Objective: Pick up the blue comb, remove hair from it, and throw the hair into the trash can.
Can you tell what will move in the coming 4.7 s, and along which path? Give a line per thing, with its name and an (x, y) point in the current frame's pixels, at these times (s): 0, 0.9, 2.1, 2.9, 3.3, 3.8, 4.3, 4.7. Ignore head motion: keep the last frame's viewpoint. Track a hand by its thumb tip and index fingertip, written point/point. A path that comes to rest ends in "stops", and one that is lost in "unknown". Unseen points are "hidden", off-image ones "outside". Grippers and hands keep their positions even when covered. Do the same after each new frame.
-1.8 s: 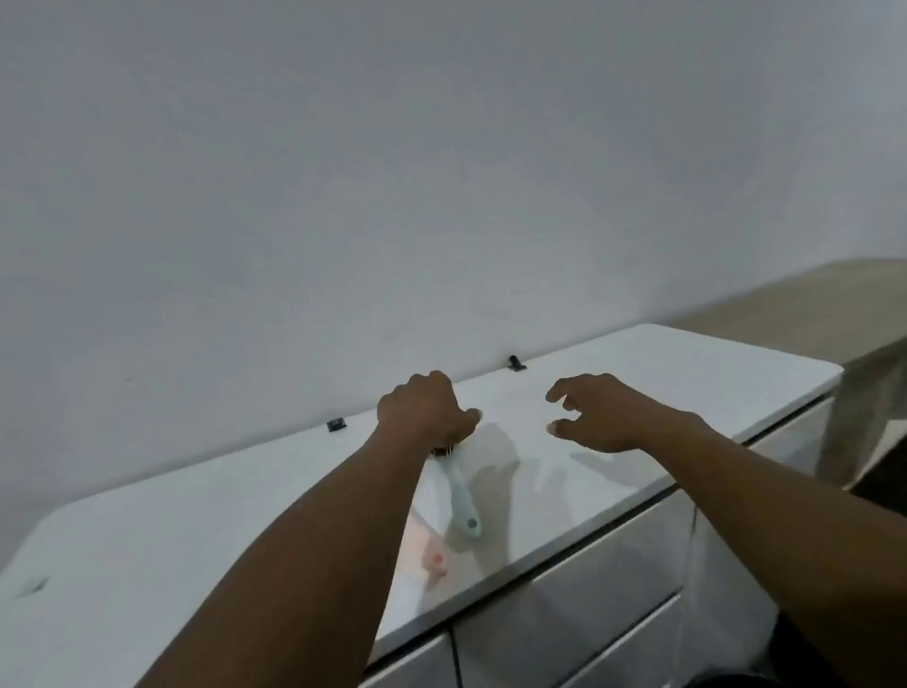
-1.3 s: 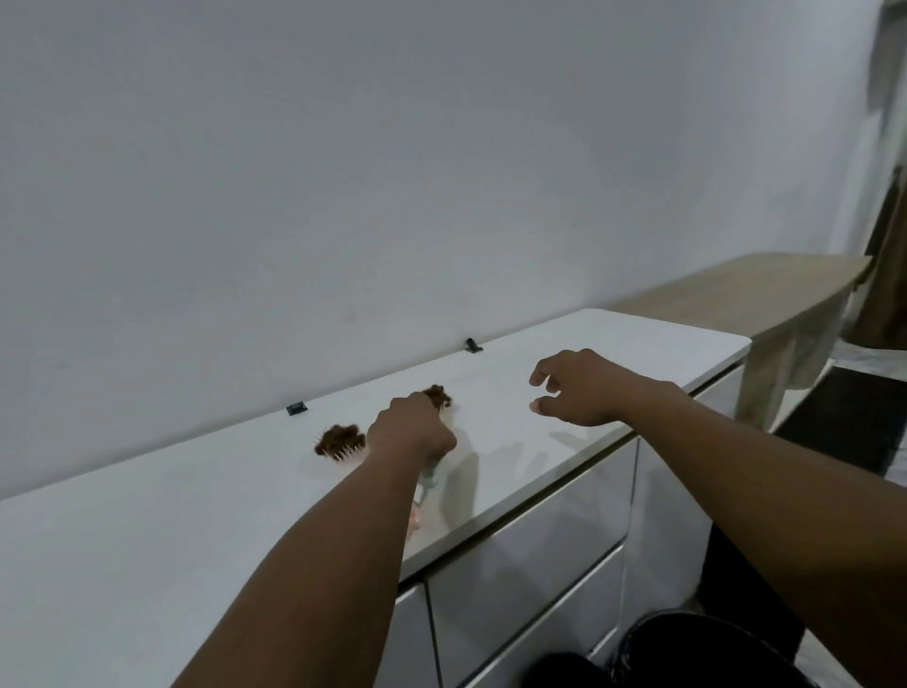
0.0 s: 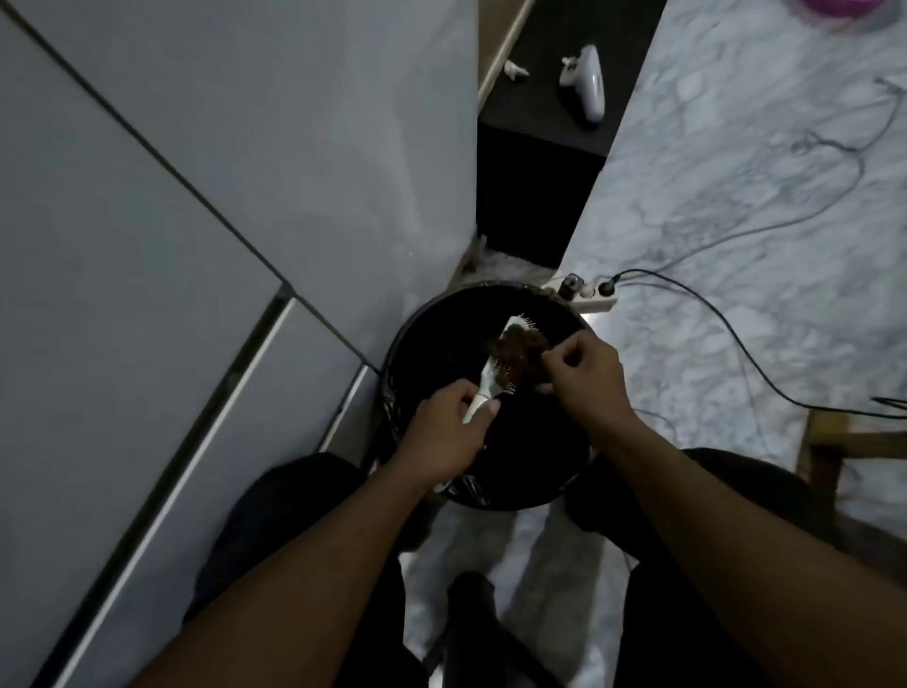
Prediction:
light blue comb: (483, 393) (472, 378) (469, 388) (476, 389) (484, 388) (456, 377) (490, 383) (472, 390)
brown hair clump: (519, 355) (495, 345) (506, 346) (519, 342) (532, 333) hidden hidden hidden
left hand: (494, 400)/(485, 417) (483, 388)/(470, 401) (477, 394)/(465, 398) (484, 392)/(472, 411) (495, 393)/(482, 406) (468, 372)/(456, 392) (496, 381)/(493, 408) (480, 385)/(466, 423)
right hand: (545, 351)/(551, 362) (514, 324)/(516, 333) (481, 342)/(490, 333) (498, 344)/(503, 332) (503, 333)/(510, 320) (516, 359)/(527, 353) (515, 327)/(523, 352) (513, 368)/(529, 341)

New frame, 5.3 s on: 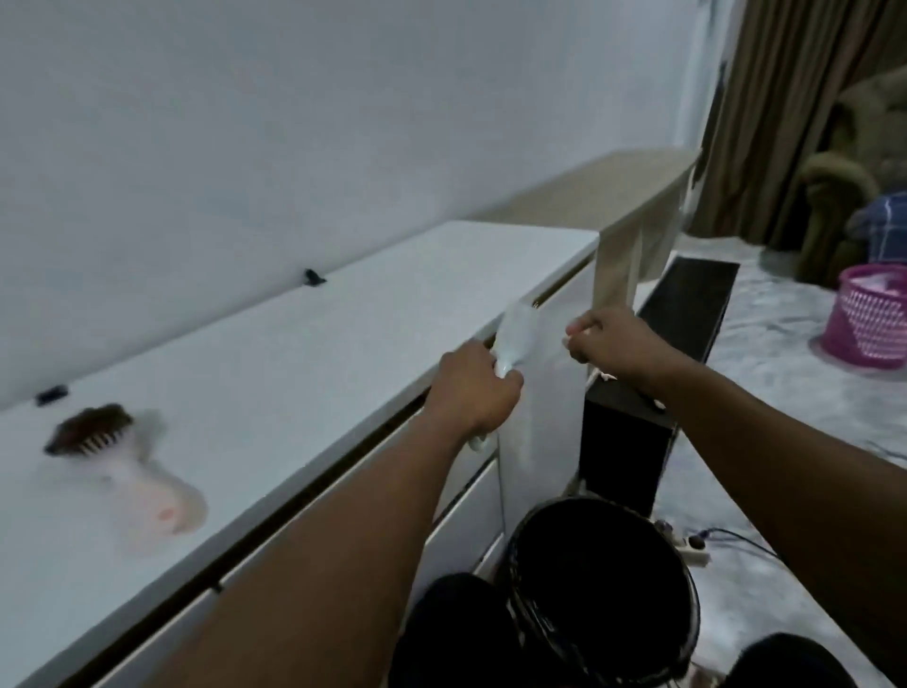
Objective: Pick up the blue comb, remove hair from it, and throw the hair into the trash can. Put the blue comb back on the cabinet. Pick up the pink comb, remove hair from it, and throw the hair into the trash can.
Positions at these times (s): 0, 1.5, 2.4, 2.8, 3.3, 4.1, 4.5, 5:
light blue comb: (502, 365) (244, 394) (244, 394) (244, 394) (244, 394) hidden hidden hidden
pink comb: (130, 472) (130, 472) outside (195, 340) (546, 411) (587, 556) (577, 565) (576, 567)
brown hair clump: (89, 428) (89, 428) (66, 391) (272, 234) (570, 362) (604, 531) (601, 547) (603, 551)
left hand: (516, 370)/(496, 374) (233, 356)/(199, 362) (89, 437)/(55, 458) (280, 299)/(246, 309) (560, 403)/(560, 420) (596, 556)/(586, 569) (583, 565)/(570, 581) (585, 567)/(575, 582)
right hand: (568, 342)/(569, 346) (286, 331)/(294, 331) (207, 355)/(222, 349) (331, 240)/(373, 248) (579, 343)/(582, 354) (607, 514)/(617, 520) (609, 530)/(611, 538) (606, 534)/(602, 537)

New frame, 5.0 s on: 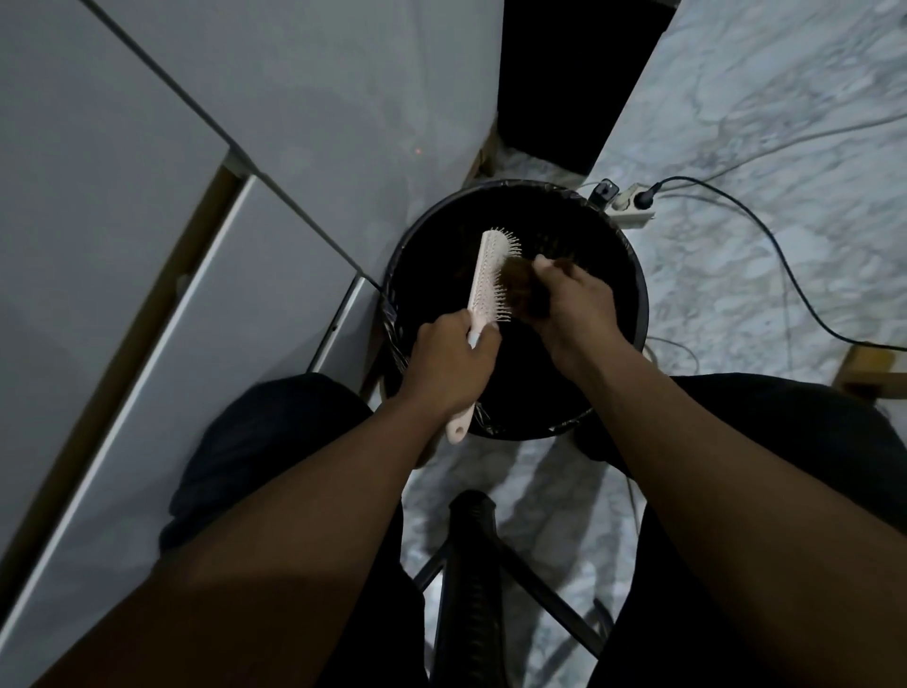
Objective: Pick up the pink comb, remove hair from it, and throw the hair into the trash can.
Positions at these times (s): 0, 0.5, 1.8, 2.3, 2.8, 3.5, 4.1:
pink comb: (478, 326) (474, 328) (485, 334) (488, 335) (484, 335) (480, 332) (459, 318)
left hand: (492, 320)/(474, 353) (485, 322)/(469, 354) (495, 326)/(481, 357) (503, 328)/(486, 359) (499, 328)/(486, 357) (495, 322)/(495, 352) (477, 330)/(450, 327)
right hand: (529, 260)/(523, 264) (488, 273)/(500, 266) (488, 279)/(511, 272) (506, 259)/(517, 257) (505, 263)/(521, 294) (535, 266)/(526, 294) (529, 315)/(538, 266)

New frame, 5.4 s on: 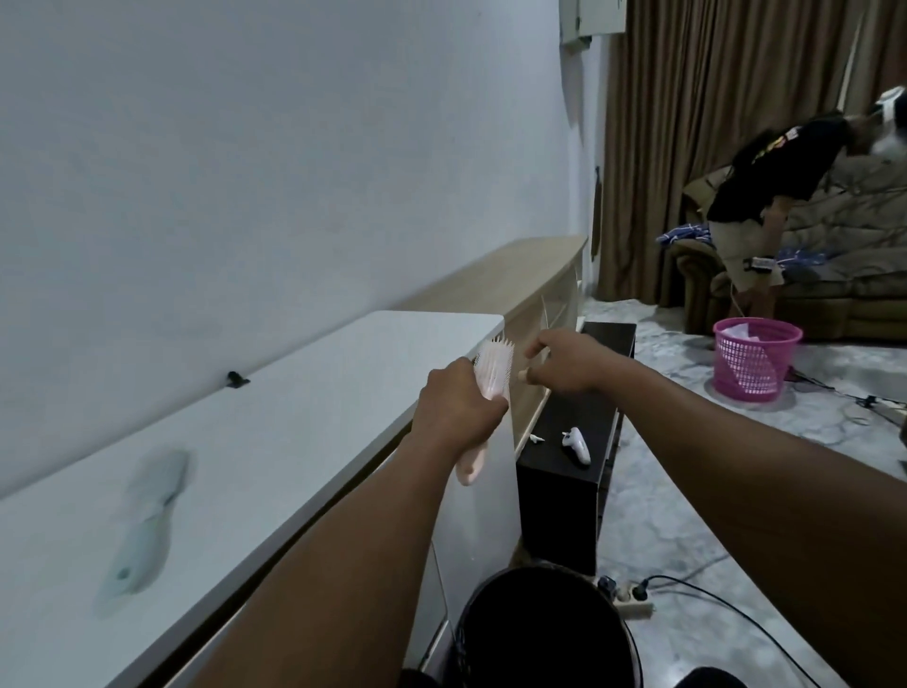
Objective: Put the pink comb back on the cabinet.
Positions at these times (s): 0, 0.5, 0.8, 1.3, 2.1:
light blue comb: (150, 519) (150, 519) (150, 519) (150, 519) (103, 505)
pink comb: (485, 400) (404, 385) (236, 406) (3, 567) outside
left hand: (500, 396)/(476, 384) (419, 372)/(393, 358) (247, 389)/(218, 381) (10, 541)/outside outside
right hand: (519, 376)/(527, 356) (450, 356)/(457, 335) (306, 361)/(320, 341) (107, 497)/(171, 450) (68, 500)/(82, 457)

